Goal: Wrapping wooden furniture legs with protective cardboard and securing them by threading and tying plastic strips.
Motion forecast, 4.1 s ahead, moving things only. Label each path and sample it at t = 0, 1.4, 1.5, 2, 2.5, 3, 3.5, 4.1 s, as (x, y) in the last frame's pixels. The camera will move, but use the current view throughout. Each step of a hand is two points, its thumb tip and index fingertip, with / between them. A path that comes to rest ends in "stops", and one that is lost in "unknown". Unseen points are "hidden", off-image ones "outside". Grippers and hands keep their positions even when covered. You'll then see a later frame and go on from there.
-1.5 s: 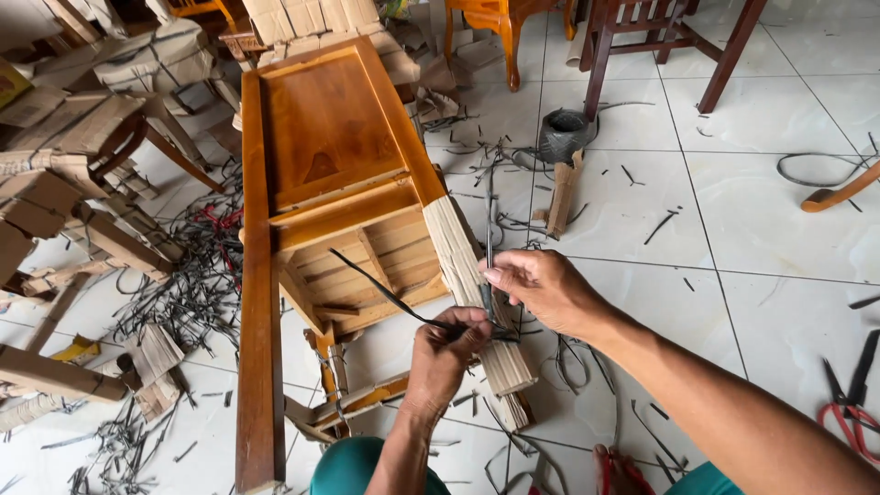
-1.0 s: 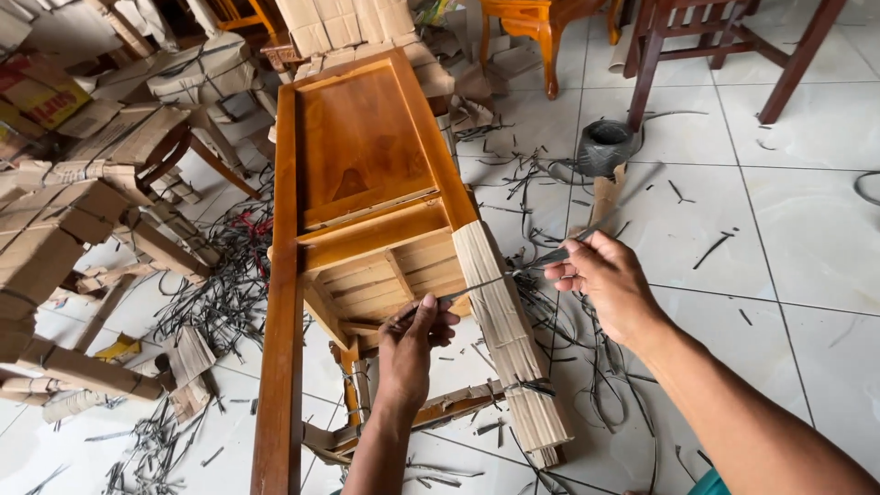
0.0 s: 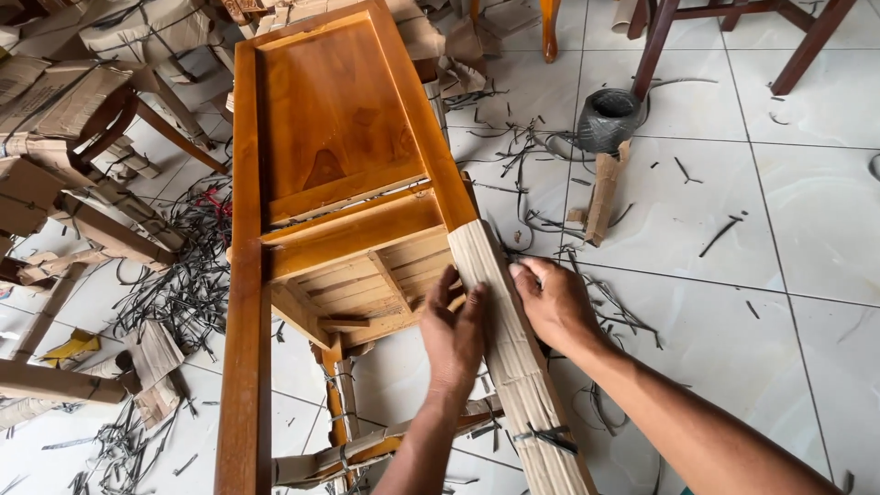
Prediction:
black plastic tying strip: (506, 256) hidden hidden (442, 275) (485, 253) (490, 245) (474, 236) (466, 230)
left hand: (483, 281)/(454, 269) (453, 271)/(489, 272) (453, 268)/(497, 271) (456, 269)/(470, 280) (466, 248)/(469, 258) (487, 261)/(497, 257) (489, 248)/(496, 271) (475, 240)/(484, 264)
right hand: (515, 271)/(516, 273) (526, 294)/(526, 306) (525, 293)/(525, 306) (518, 280)/(513, 293) (490, 254)/(507, 254) (500, 250)/(497, 238) (499, 233)/(490, 207) (497, 251)/(492, 254)

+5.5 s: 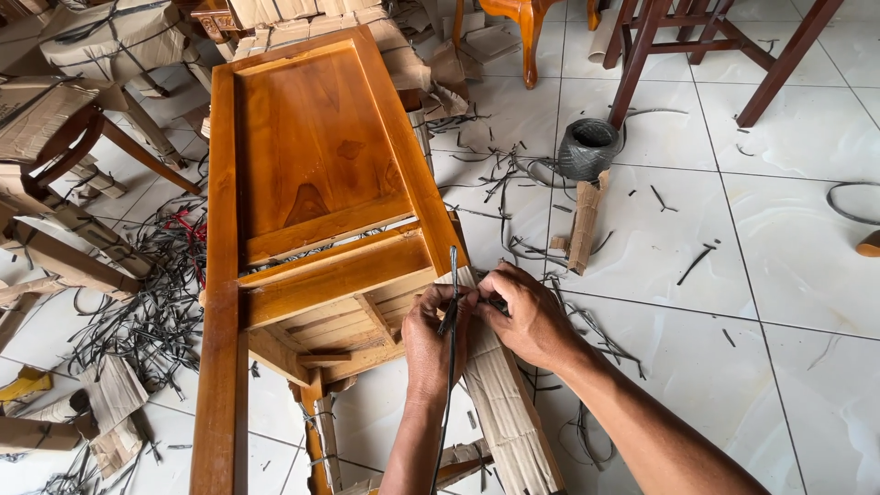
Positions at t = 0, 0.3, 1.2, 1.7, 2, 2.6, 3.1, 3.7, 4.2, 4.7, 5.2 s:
right hand: (482, 309)/(482, 298) (484, 299)/(486, 293) (483, 288)/(486, 288) (484, 299)/(484, 292) (487, 294)/(481, 277) (491, 302)/(485, 297) (477, 292)/(474, 290) (477, 315)/(477, 308) (481, 301)/(485, 294) (490, 293)/(475, 285) (479, 289)/(475, 273)

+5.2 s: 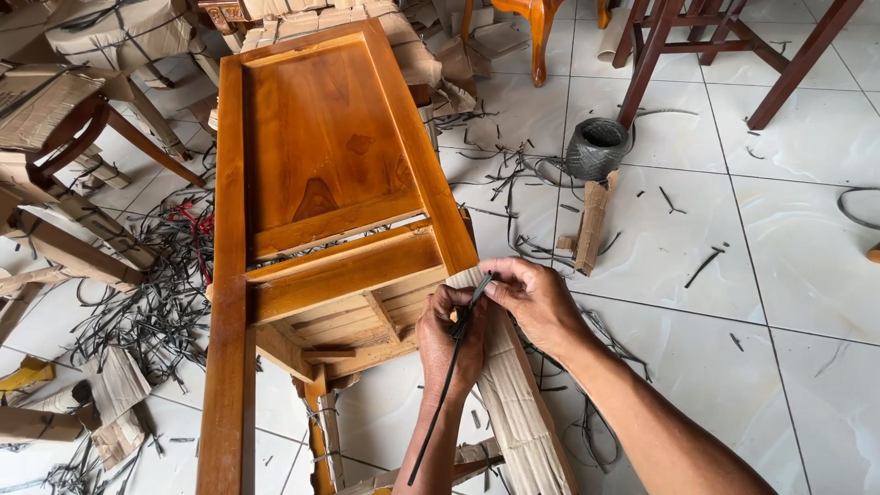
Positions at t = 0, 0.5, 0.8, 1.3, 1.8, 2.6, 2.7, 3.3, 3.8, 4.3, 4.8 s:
black plastic tying strip: (470, 302) (458, 305) (462, 306) (456, 311) (439, 317) (457, 302) (465, 302) (485, 287) (484, 297) (490, 303) (482, 300)
left hand: (484, 305)/(479, 308) (474, 295)/(467, 301) (455, 300)/(447, 320) (456, 300)/(452, 320) (454, 297)/(452, 314) (462, 287)/(458, 298) (461, 287)/(456, 295) (491, 315)/(486, 303) (493, 316)/(496, 314) (480, 306)/(481, 310) (478, 297)/(459, 280)
right hand: (488, 290)/(483, 273) (504, 276)/(505, 288) (494, 271)/(495, 292) (480, 273)/(475, 293) (460, 281)/(464, 302) (496, 275)/(499, 293) (502, 275)/(504, 299) (494, 301)/(502, 313) (499, 296)/(485, 294) (499, 308)/(498, 301) (494, 312)/(490, 300)

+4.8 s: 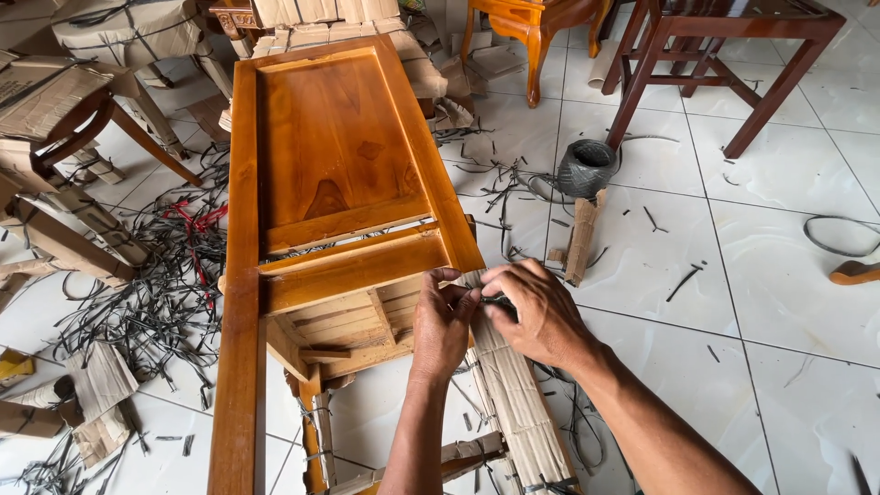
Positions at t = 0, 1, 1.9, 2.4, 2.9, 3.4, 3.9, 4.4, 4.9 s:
left hand: (477, 293)/(459, 277) (480, 308)/(453, 268) (479, 310)/(460, 267) (480, 306)/(460, 269) (494, 313)/(483, 309) (465, 314)/(467, 323) (456, 321)/(442, 313) (527, 427)/(480, 364) (529, 436)/(492, 383)
right hand: (491, 307)/(488, 296) (493, 296)/(487, 291) (512, 303)/(496, 298) (494, 298)/(486, 302) (494, 295)/(485, 299) (504, 294)/(502, 293) (536, 320)/(532, 289) (643, 423)/(626, 376) outside

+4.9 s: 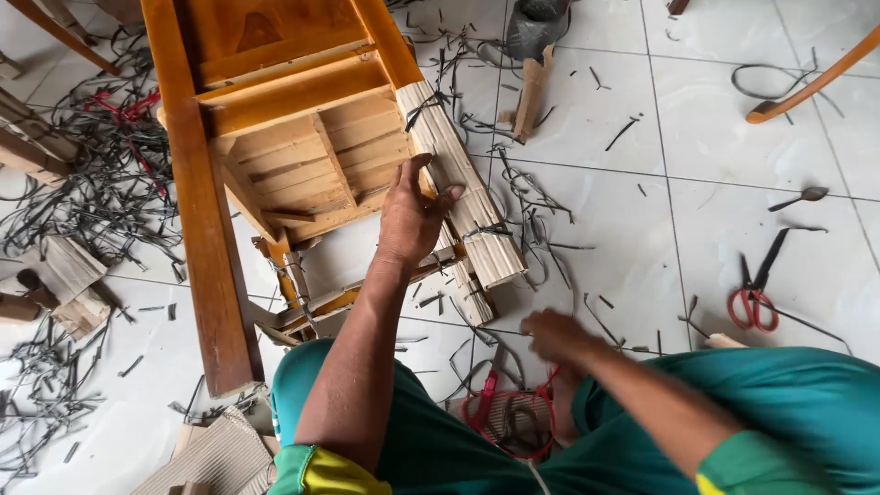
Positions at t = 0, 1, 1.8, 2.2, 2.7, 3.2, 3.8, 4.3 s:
pink-handled knife with red cord: (488, 389) (484, 345) (589, 233) (556, 205) (608, 84) (510, 68) (473, 32) (513, 26)
left hand: (465, 193)/(433, 160) (451, 183)/(429, 174) (443, 158)/(416, 149) (448, 157)/(424, 148) (448, 154)/(423, 138) (529, 111)/(521, 124) (491, 97)/(495, 119) (435, 98)/(428, 86)
right hand: (534, 341)/(526, 336) (522, 337)/(511, 337) (607, 219)/(575, 214) (582, 212)/(579, 212) (630, 127)/(627, 112) (537, 121)/(528, 119) (520, 127)/(496, 100) (504, 74)/(493, 88)

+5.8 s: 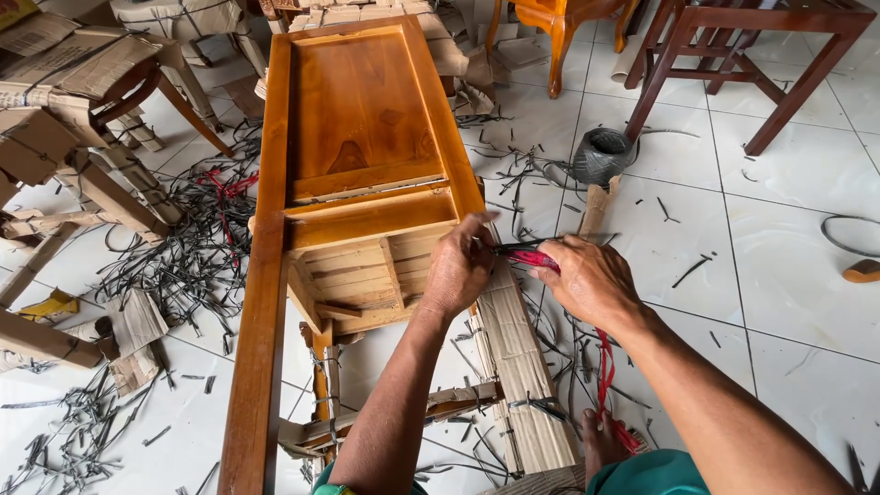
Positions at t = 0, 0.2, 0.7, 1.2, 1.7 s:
pink-handled knife with red cord: (528, 256) (529, 258) (521, 262) (569, 250) (641, 283)
left hand: (485, 253)/(496, 223) (496, 256)/(507, 246) (501, 251)/(505, 251) (453, 243)/(441, 236) (555, 339)/(529, 289)
right hand: (539, 270)/(540, 257) (541, 271)/(541, 259) (526, 276)/(537, 270) (579, 272)/(580, 264) (644, 309)/(655, 310)

